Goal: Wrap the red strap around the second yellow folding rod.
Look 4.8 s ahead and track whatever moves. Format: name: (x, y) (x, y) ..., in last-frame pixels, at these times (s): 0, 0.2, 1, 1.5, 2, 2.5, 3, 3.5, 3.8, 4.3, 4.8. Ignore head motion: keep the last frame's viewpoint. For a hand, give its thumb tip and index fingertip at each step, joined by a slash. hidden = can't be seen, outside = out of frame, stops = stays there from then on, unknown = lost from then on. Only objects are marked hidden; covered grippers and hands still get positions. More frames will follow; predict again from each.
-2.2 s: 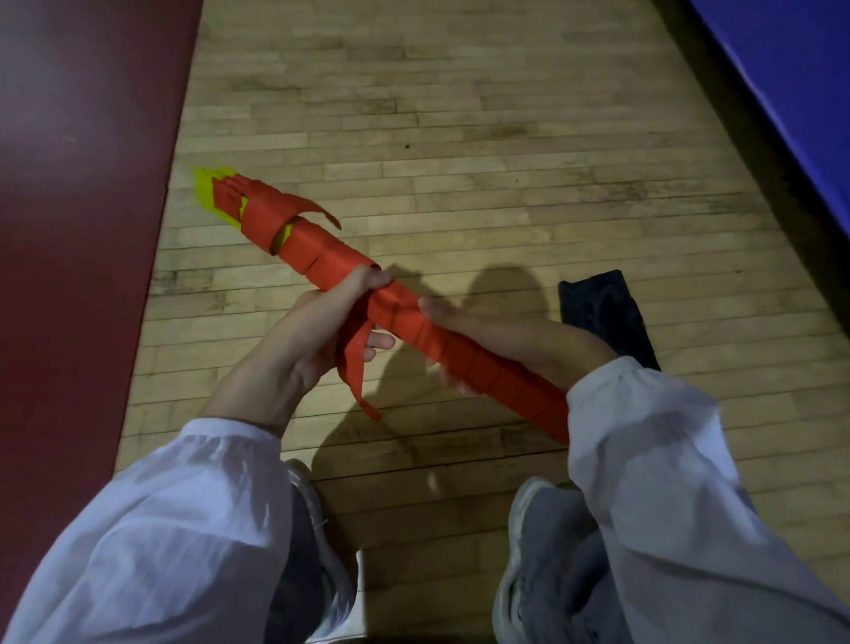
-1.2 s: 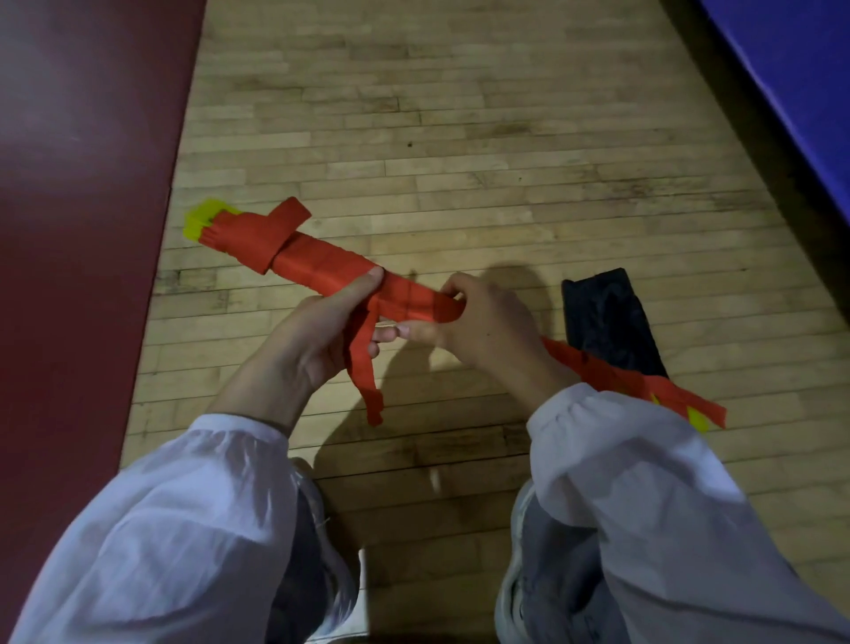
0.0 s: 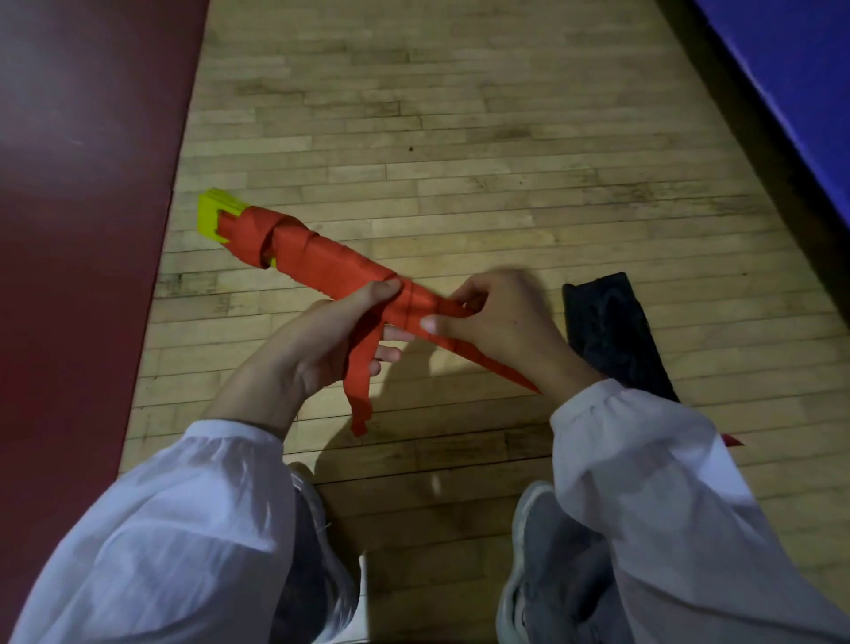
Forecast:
left hand: (404, 280)/(416, 308) (401, 277)/(407, 306) (405, 276)/(413, 297) (402, 289)/(414, 307) (401, 290)/(406, 300) (409, 297)/(419, 309) (412, 288)/(411, 306) (413, 289)/(416, 308) (415, 288)/(423, 310) (410, 285)/(423, 310) (405, 295)/(411, 313)
right hand: (417, 316)/(440, 302) (410, 325)/(433, 301) (428, 301)/(421, 331) (400, 325)/(428, 304) (409, 299)/(417, 303) (413, 309)/(427, 304) (395, 325)/(423, 306) (420, 307)/(419, 353) (412, 303)/(413, 331) (409, 307)/(429, 294) (411, 297)/(424, 296)

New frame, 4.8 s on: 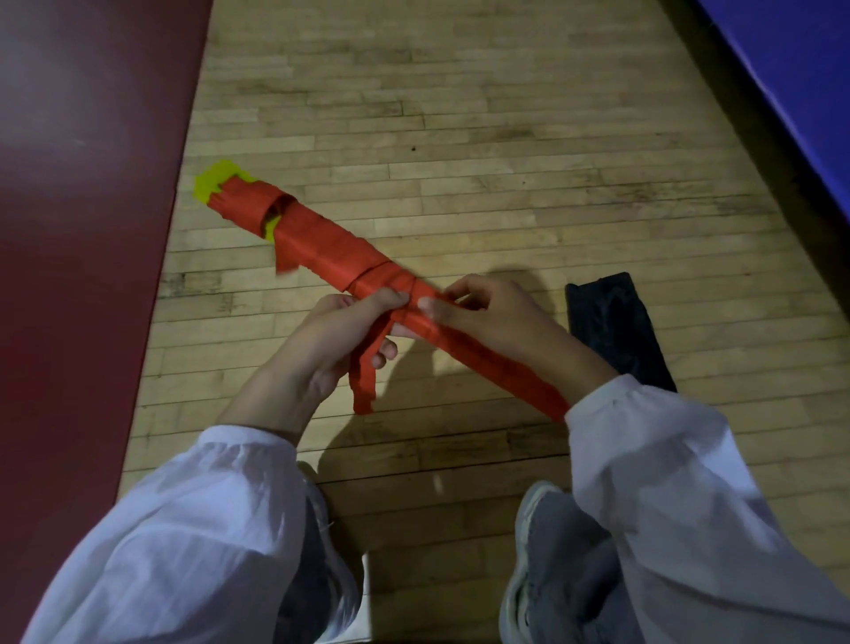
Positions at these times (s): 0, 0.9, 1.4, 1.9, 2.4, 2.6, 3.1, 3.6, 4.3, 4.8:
yellow folding rod bundle with red strap: (417, 305) (423, 314) (417, 327) (420, 317) (416, 303) (417, 306) (421, 320) (420, 314) (412, 314) (419, 307)
left hand: (411, 294)/(416, 312) (425, 292)/(431, 315) (420, 293)/(420, 311) (420, 281)/(421, 301) (413, 277)/(425, 312) (406, 284)/(412, 305) (410, 303)/(416, 312) (414, 289)/(432, 314) (407, 278)/(413, 305) (403, 266)/(419, 305)
right hand: (417, 296)/(429, 295) (408, 320)/(433, 306) (418, 306)/(424, 311) (426, 290)/(423, 344) (413, 299)/(440, 319) (401, 312)/(435, 308) (427, 308)/(439, 324) (422, 307)/(443, 306) (438, 299)/(432, 348) (435, 289)/(431, 335)

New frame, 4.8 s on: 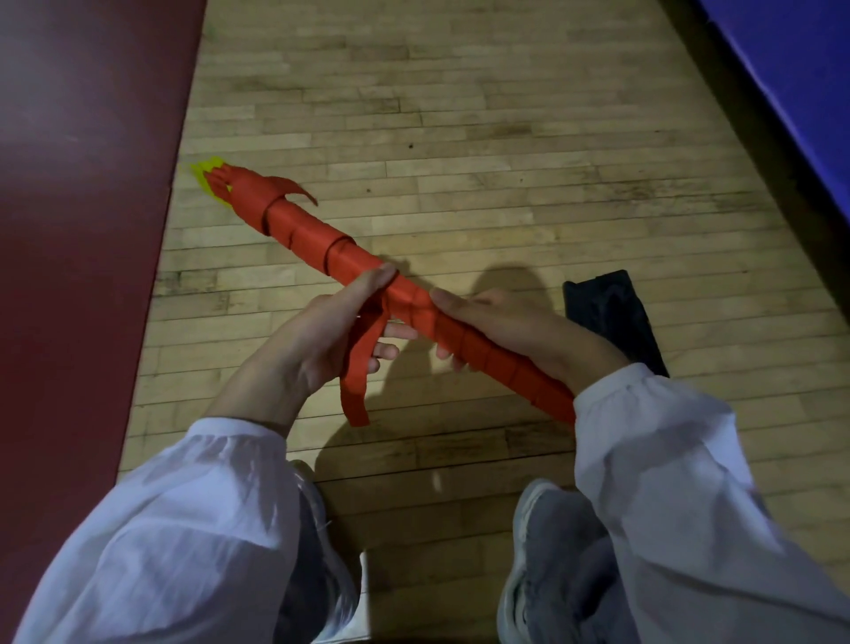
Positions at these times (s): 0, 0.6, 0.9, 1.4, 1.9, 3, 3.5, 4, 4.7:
left hand: (399, 263)/(414, 303) (392, 289)/(401, 304) (404, 290)/(412, 302) (406, 280)/(424, 308) (398, 279)/(415, 307) (395, 269)/(406, 299) (403, 294)/(413, 305) (405, 274)/(424, 303) (410, 279)/(418, 303)
right hand: (430, 287)/(427, 334) (416, 310)/(425, 303) (425, 303)/(433, 320) (419, 305)/(437, 303) (408, 314)/(427, 307) (409, 302)/(428, 306) (418, 315)/(427, 324) (413, 304)/(433, 302) (431, 309)/(426, 343)

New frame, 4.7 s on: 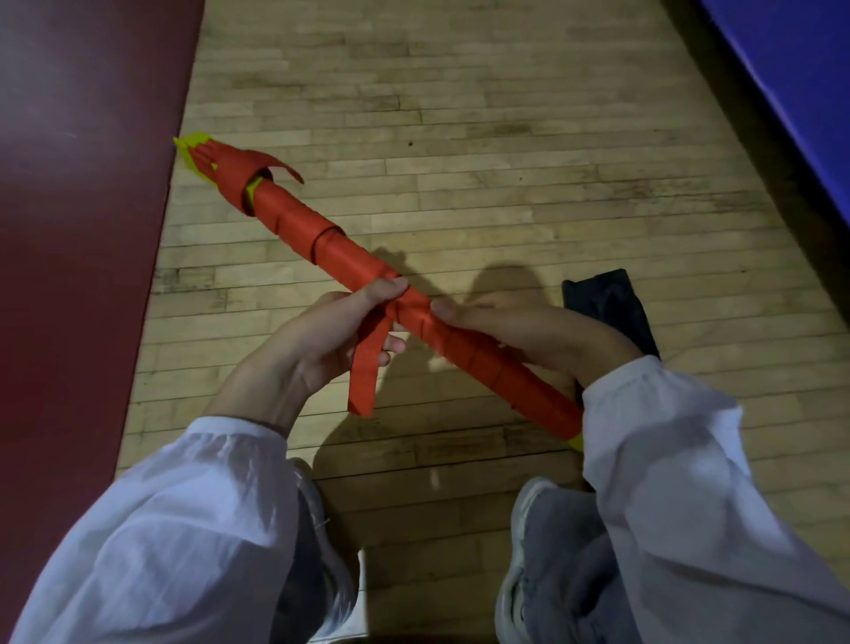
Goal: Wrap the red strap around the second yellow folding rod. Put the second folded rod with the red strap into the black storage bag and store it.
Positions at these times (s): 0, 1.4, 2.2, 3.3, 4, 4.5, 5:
yellow folding rod bundle with red strap: (409, 308) (405, 311) (409, 309) (414, 303) (523, 332) (774, 479) (825, 600)
left hand: (411, 277)/(419, 301) (400, 299)/(414, 304) (409, 277)/(413, 303) (399, 288)/(413, 300) (528, 331)/(527, 337) (755, 486)/(757, 484) (744, 563)/(758, 580)
right hand: (431, 306)/(425, 341) (411, 316)/(421, 343) (401, 321)/(422, 307) (409, 314)/(429, 297) (505, 288)/(496, 310) (755, 436)/(736, 482) (783, 580)/(777, 571)

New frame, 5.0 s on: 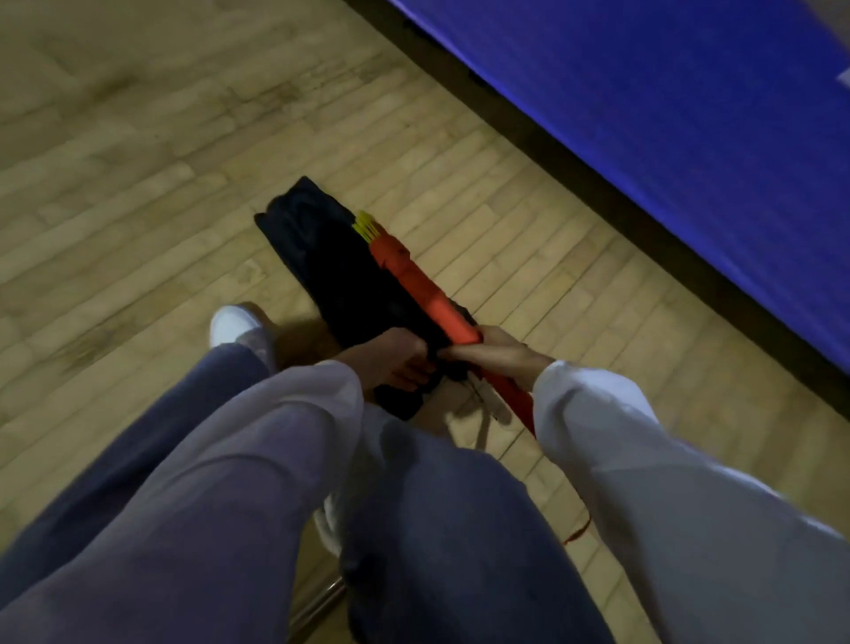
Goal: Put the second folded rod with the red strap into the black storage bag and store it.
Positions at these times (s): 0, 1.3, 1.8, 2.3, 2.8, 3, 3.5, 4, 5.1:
yellow folding rod bundle with red strap: (473, 348) (483, 386) (478, 399) (480, 380) (468, 378) (467, 381) (482, 362) (472, 370) (470, 372)
black storage bag: (361, 295) (361, 295) (346, 292) (353, 279) (358, 283) (346, 263) (356, 287) (348, 266) (349, 273)
left hand: (422, 361)/(428, 368) (448, 382)/(456, 361) (420, 344)/(419, 343) (383, 310)/(393, 299) (368, 288)/(368, 259) (383, 284)/(386, 251) (362, 268)/(359, 241) (385, 282)/(386, 237) (402, 288)/(414, 252)
right hand: (439, 355)/(446, 350) (461, 390)/(467, 380) (457, 397)/(464, 393) (463, 386)/(470, 377) (453, 392)/(453, 378) (455, 394)/(454, 384) (464, 365)/(467, 362) (455, 376)/(458, 369) (453, 379)/(455, 374)

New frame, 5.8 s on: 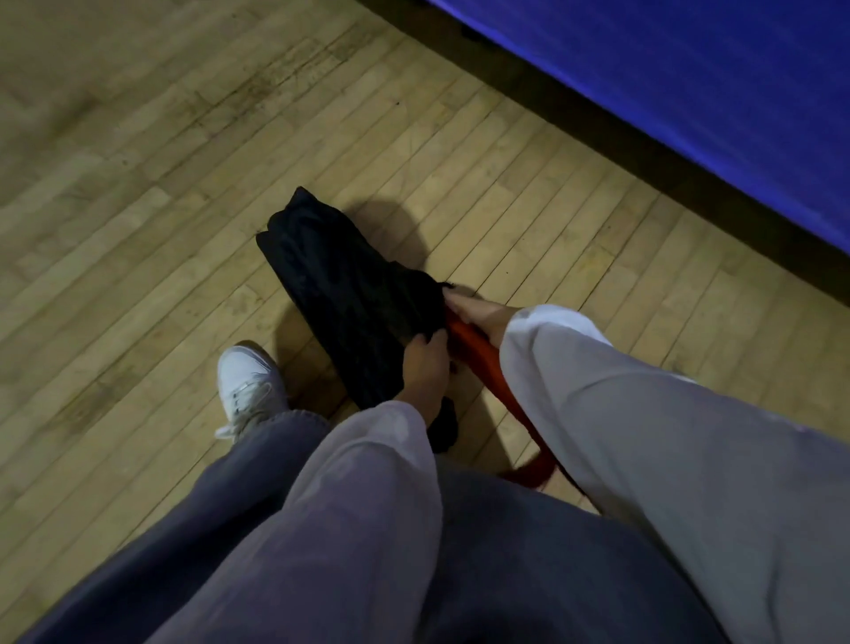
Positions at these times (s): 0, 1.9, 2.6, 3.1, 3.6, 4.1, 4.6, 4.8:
yellow folding rod bundle with red strap: (485, 361) hidden (461, 422) (454, 435) hidden hidden hidden hidden
black storage bag: (361, 308) (353, 320) (368, 328) (375, 331) (381, 327) hidden hidden hidden
left hand: (443, 332)/(444, 339) (436, 379)/(430, 380) (355, 369)/(349, 370) (363, 340)/(366, 348) (368, 324)/(370, 328) unknown

